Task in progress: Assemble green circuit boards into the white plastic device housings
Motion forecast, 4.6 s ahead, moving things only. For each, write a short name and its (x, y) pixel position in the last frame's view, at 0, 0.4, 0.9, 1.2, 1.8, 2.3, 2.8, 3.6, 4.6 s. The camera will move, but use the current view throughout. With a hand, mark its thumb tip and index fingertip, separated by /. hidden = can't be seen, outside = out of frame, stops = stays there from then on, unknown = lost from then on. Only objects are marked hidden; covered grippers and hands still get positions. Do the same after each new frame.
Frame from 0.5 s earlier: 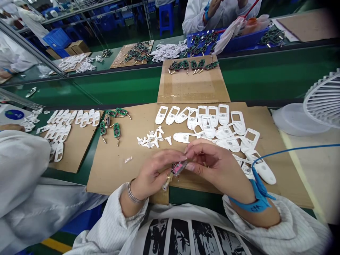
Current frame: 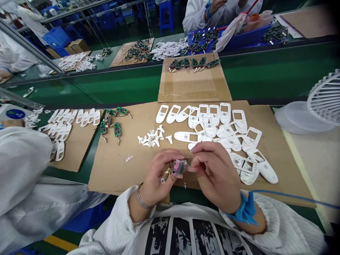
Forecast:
green circuit board with display: (179, 168) (182, 172) (179, 166) (181, 167) (179, 155) (165, 140) (179, 139) (150, 157) (168, 162)
white plastic probe tip: (169, 139) (169, 139) (169, 139) (169, 139) (169, 139) hidden hidden (167, 137) (186, 154)
left hand: (182, 172)/(184, 160) (179, 172)/(189, 163) (176, 167)/(184, 158) (177, 168)/(186, 158) (181, 162)/(175, 148) (173, 143)/(169, 139) (179, 145)/(178, 143) (147, 148)/(159, 142) (173, 167)/(176, 151)
right hand: (193, 160)/(192, 166) (185, 162)/(190, 168) (187, 162)/(189, 157) (185, 162)/(186, 161) (183, 159)/(183, 141) (209, 155)/(210, 157) (169, 167)/(172, 167) (169, 138)/(167, 134) (189, 154)/(184, 153)

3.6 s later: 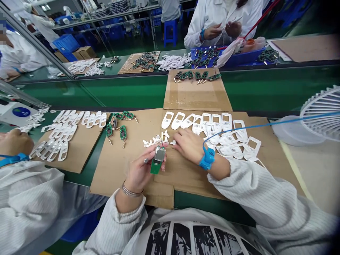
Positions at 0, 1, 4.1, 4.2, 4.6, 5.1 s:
green circuit board with display: (158, 160) (176, 166) hidden hidden (182, 161) (183, 163)
white plastic probe tip: (173, 142) (194, 159) (184, 157) (191, 155) (192, 156) (192, 160)
left hand: (156, 151)/(167, 146) (180, 171)/(183, 156) unknown
right hand: (174, 143)/(172, 139) (195, 159)/(191, 157) (186, 160)/(185, 154) (190, 156)/(188, 155) (194, 157)/(190, 155) (193, 159)/(190, 158)

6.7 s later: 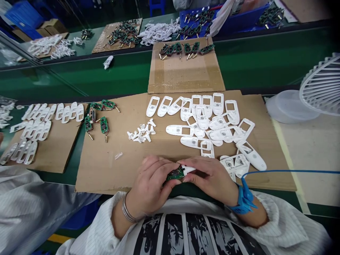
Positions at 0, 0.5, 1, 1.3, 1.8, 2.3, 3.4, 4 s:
green circuit board with display: (176, 174) (234, 133) (204, 147) (178, 163) (181, 161) (179, 161) hidden (168, 147)
white plastic probe tip: (188, 170) (268, 136) (230, 145) (195, 157) (194, 158) (192, 160) (192, 193) (156, 132)
white plastic housing shell: (180, 130) (185, 131) (171, 144) (170, 167) (176, 165) (178, 164) (186, 184) (169, 149)
left hand: (179, 181)/(181, 168) (177, 132)/(183, 125) (177, 155)/(178, 139) (170, 162)/(187, 155) (178, 160)/(188, 156) (186, 163)/(192, 153) (187, 193)/(188, 177) (159, 133)/(159, 140)
right hand: (182, 173)/(176, 165) (252, 142)/(247, 127) (222, 151)/(214, 138) (196, 160)/(185, 152) (197, 160)/(186, 153) (194, 161)/(184, 154) (190, 180)/(191, 181) (177, 158)/(182, 147)

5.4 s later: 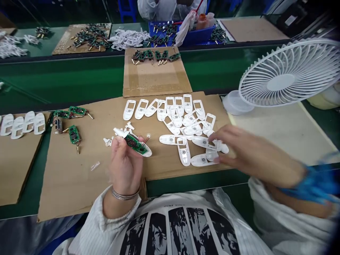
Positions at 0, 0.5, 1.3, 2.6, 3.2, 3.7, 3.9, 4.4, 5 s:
green circuit board with display: (135, 145) (137, 148) (125, 152) (143, 147) (144, 137) (143, 140) (138, 140) (145, 147) (149, 150)
white plastic probe tip: (120, 132) (121, 135) (107, 141) (130, 132) (147, 126) (142, 122) (131, 124) (144, 130) (148, 134)
white plastic housing shell: (137, 146) (139, 149) (127, 158) (145, 148) (144, 139) (143, 142) (136, 149) (142, 156) (146, 159)
left hand: (122, 134)/(125, 141) (129, 137)/(131, 144) (119, 139)/(130, 140) (134, 139)/(133, 136) (149, 139)/(146, 127) (147, 136)/(144, 125) (139, 143)/(145, 128) (146, 149)/(146, 145) (149, 151)/(157, 140)
right hand: (218, 151)/(218, 139) (172, 152)/(170, 153) (156, 171)/(160, 166) (148, 156)/(155, 156) (147, 165)/(142, 159) (148, 161)/(147, 163) (160, 144)/(162, 146) (152, 146)/(153, 148) (148, 147)/(149, 130)

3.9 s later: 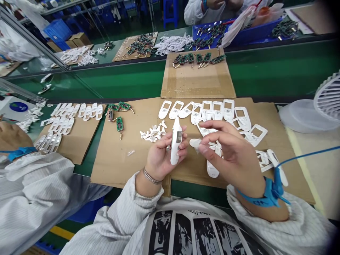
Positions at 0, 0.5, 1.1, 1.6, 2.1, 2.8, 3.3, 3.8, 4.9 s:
green circuit board with display: (179, 137) (185, 145) (190, 149) (193, 154) (193, 152) (144, 70) (143, 78) (118, 77) (118, 77)
white plastic probe tip: (177, 122) (188, 129) (194, 134) (198, 135) (197, 134) (145, 60) (137, 63) (121, 69) (121, 69)
white plastic housing shell: (176, 145) (182, 153) (187, 157) (189, 160) (190, 159) (144, 72) (143, 79) (118, 78) (118, 78)
green circuit board with display: (120, 124) (120, 124) (120, 124) (120, 124) (120, 124) (120, 124) (120, 124) (120, 124) (162, 143)
white plastic probe tip: hidden hidden hidden hidden hidden hidden hidden (161, 129) (201, 143)
left hand: (177, 140)/(184, 128) (182, 148)/(183, 144) (185, 150)/(194, 141) (188, 152)/(200, 146) (189, 150)/(196, 143) (147, 67)/(145, 69) (146, 68)/(142, 67) (107, 104)/(108, 105) (165, 145)/(162, 137)
right hand: (201, 146)/(202, 148) (191, 146)/(191, 148) (187, 147)/(191, 131) (191, 154)/(197, 115) (181, 156)/(186, 118) unknown

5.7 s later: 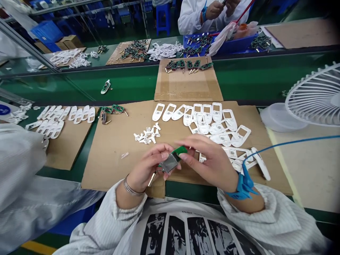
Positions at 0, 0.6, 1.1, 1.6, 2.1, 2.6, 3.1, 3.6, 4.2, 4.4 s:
green circuit board with display: (172, 161) (173, 152) (177, 158) (178, 157) (177, 156) (181, 153) (181, 156) (182, 153) (181, 150) (180, 149)
left hand: (168, 151)/(173, 154) (173, 162)/(170, 145) (177, 166)/(184, 152) (181, 166)/(180, 148) (182, 163)/(179, 144) (184, 157)/(178, 146) (182, 160)/(181, 145) (183, 159)/(180, 148) (181, 156)/(178, 144) (182, 155)/(178, 143)
right hand: (185, 154)/(179, 146) (185, 149)/(185, 145) (185, 151)/(185, 151) (187, 151)/(190, 158) (183, 151)/(183, 151) (189, 149)/(188, 152) (184, 151)/(179, 147) (191, 150)/(190, 154) (186, 146)/(185, 148) (186, 145)/(184, 147)

